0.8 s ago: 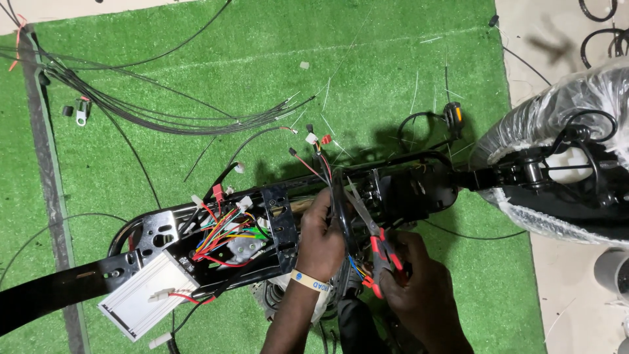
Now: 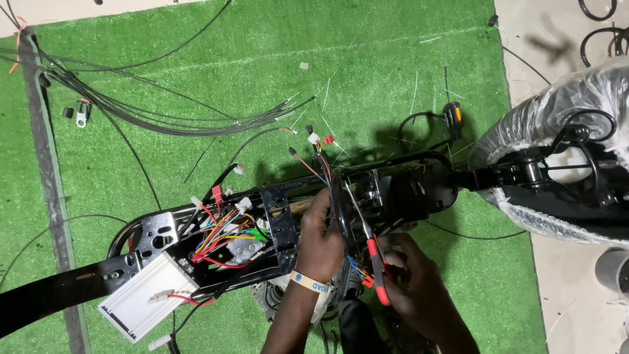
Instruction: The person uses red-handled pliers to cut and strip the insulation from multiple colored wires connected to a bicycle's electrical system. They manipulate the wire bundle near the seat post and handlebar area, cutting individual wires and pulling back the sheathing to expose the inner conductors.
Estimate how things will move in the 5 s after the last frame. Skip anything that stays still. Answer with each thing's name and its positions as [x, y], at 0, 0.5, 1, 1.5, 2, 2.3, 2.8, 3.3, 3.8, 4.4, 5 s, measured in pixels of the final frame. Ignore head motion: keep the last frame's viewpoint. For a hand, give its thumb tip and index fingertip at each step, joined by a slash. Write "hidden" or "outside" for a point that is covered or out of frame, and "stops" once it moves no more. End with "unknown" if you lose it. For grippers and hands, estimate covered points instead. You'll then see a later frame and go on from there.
red and black handled scissors: [371, 241] [406, 209] [416, 195] [400, 193] [404, 190] [390, 196] [390, 197] [393, 194] [396, 204] [397, 200] [391, 196]
left hand: [337, 217]/[350, 188] [340, 212]/[350, 195] [345, 214]/[355, 203] [351, 206]/[356, 203] [345, 208]/[353, 204] [343, 213]/[355, 206] [344, 216]/[354, 204] [360, 220]/[358, 195] [370, 216]/[365, 200] [369, 211]/[366, 203] [360, 209]/[360, 209]
right hand: [376, 276]/[377, 249] [390, 240]/[412, 223] [420, 219]/[426, 210] [406, 215]/[421, 207] [406, 209]/[418, 195] [371, 216]/[381, 202] [387, 203]/[401, 210] [387, 229]/[404, 207] [392, 241]/[405, 202] [394, 225]/[397, 218] [369, 211]/[371, 205]

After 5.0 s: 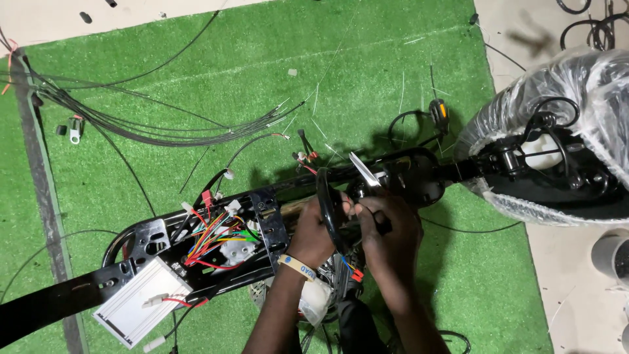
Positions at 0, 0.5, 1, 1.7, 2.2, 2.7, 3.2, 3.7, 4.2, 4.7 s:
red and black handled scissors: [377, 191] [378, 188] [378, 187] [376, 185] [376, 186] [377, 188] [376, 187] [378, 186] [374, 188] [363, 197]
black-sheathed wire bundle with connectors: [317, 177] [315, 175] [313, 177] [317, 175] [317, 176] [317, 177] [316, 175] [317, 174] [304, 191] [267, 232]
left hand: [349, 206]/[350, 206] [346, 202]/[345, 199] [349, 200]/[342, 195] [341, 199]/[342, 201] [344, 205]/[342, 201] [344, 205]/[341, 202] [342, 206]/[339, 206] [347, 207]/[340, 200] [319, 201]/[323, 198] [311, 233]/[308, 231]
right hand: [358, 207]/[359, 201] [347, 202]/[348, 194] [340, 203]/[343, 192] [350, 204]/[353, 202] [353, 205]/[351, 203] [351, 200]/[352, 197] [352, 204]/[349, 203] [356, 205]/[355, 202] [361, 218]/[362, 201] [343, 243]/[346, 239]

